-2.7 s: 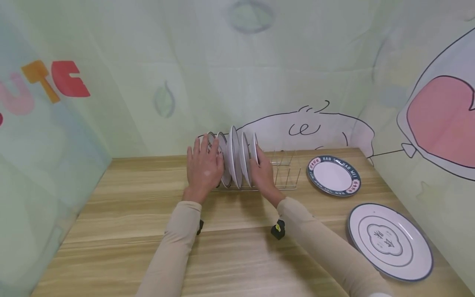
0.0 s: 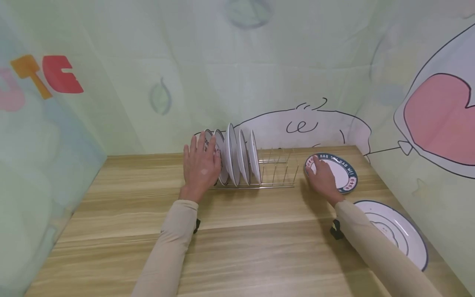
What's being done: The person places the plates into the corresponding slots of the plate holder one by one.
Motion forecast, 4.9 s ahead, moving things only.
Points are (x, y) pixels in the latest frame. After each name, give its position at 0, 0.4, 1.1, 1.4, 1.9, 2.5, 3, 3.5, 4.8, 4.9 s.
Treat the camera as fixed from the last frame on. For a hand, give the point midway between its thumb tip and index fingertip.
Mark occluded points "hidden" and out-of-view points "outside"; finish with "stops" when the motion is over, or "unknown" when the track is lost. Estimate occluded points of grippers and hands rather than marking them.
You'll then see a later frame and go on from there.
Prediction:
small plate with teal lettered rim: (332, 173) (332, 173) (332, 172) (332, 172) (333, 171) (334, 169) (324, 153) (327, 165) (310, 192) (307, 193)
right hand: (301, 162) (298, 169) (299, 170) (298, 170) (300, 169) (304, 163) (311, 155) (320, 158) (306, 184) (303, 185)

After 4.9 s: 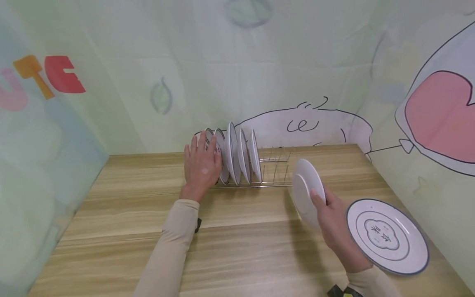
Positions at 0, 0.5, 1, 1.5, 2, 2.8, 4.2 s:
small plate with teal lettered rim: (307, 191) (289, 191) (280, 178) (276, 169) (274, 164) (270, 154) (266, 152)
right hand: (303, 183) (284, 184) (274, 171) (271, 162) (268, 156) (260, 148) (257, 147)

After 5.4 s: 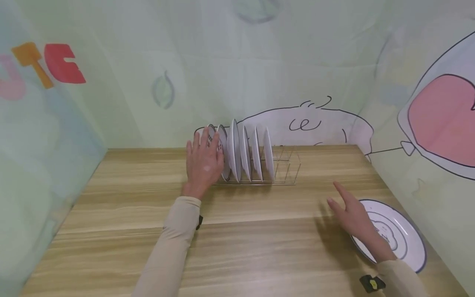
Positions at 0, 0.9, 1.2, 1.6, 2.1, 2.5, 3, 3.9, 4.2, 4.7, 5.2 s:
large white plate with blue rim: (387, 235) (387, 235) (387, 234) (389, 229) (379, 212) (377, 208) (355, 191) (334, 204) (326, 206) (315, 204) (307, 194)
right hand: (321, 188) (334, 213) (339, 213) (344, 211) (341, 204) (343, 203) (345, 197) (327, 197) (320, 196) (312, 193) (305, 180)

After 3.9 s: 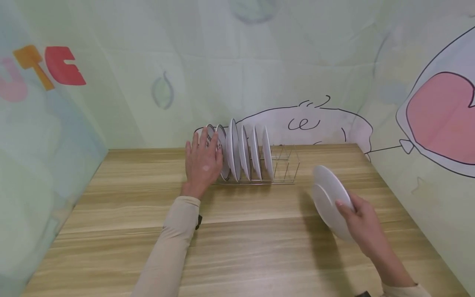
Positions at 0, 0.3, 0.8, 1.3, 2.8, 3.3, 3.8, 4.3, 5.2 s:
large white plate with blue rim: (332, 202) (324, 204) (313, 203) (305, 192) (289, 154) (285, 151) stops
right hand: (326, 195) (318, 195) (310, 191) (304, 178) (285, 146) (278, 142) (270, 144) (276, 139) (281, 145)

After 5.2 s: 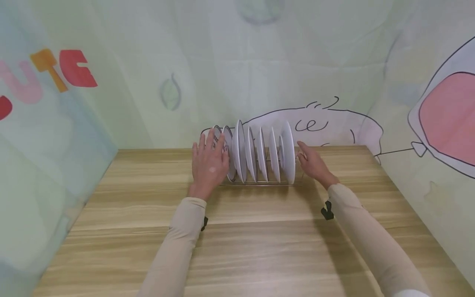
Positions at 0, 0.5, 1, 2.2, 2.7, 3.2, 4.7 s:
small plate with teal lettered rim: (275, 154) (276, 155) (281, 154) (283, 157) (282, 159) (282, 163) (273, 174)
large white plate with blue rim: (288, 153) (290, 153) (295, 152) (297, 155) (296, 158) (294, 163) (287, 179)
wire plate rack: (258, 172) (259, 173) (264, 172) (266, 174) (265, 176) (264, 179) (258, 187)
right hand: (288, 147) (289, 147) (293, 147) (298, 151) (298, 154) (298, 160) (293, 182)

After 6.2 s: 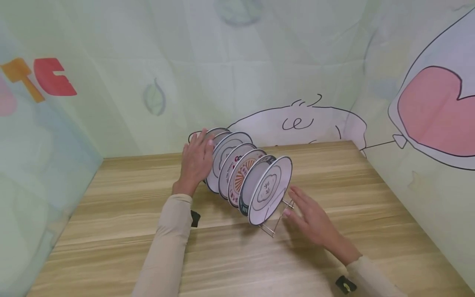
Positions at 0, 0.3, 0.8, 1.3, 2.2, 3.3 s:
small plate with teal lettered rim: (253, 181) (252, 181) (252, 181) (251, 181) (244, 178) (243, 172)
large white plate with blue rim: (271, 190) (270, 190) (270, 190) (270, 190) (264, 195) (255, 198)
wire plate rack: (246, 197) (246, 197) (246, 198) (245, 198) (246, 204) (244, 211)
left hand: (205, 138) (207, 138) (221, 146) (222, 147) (222, 144) (221, 142)
right hand: (278, 198) (273, 197) (270, 198) (269, 200) (263, 212) (250, 227)

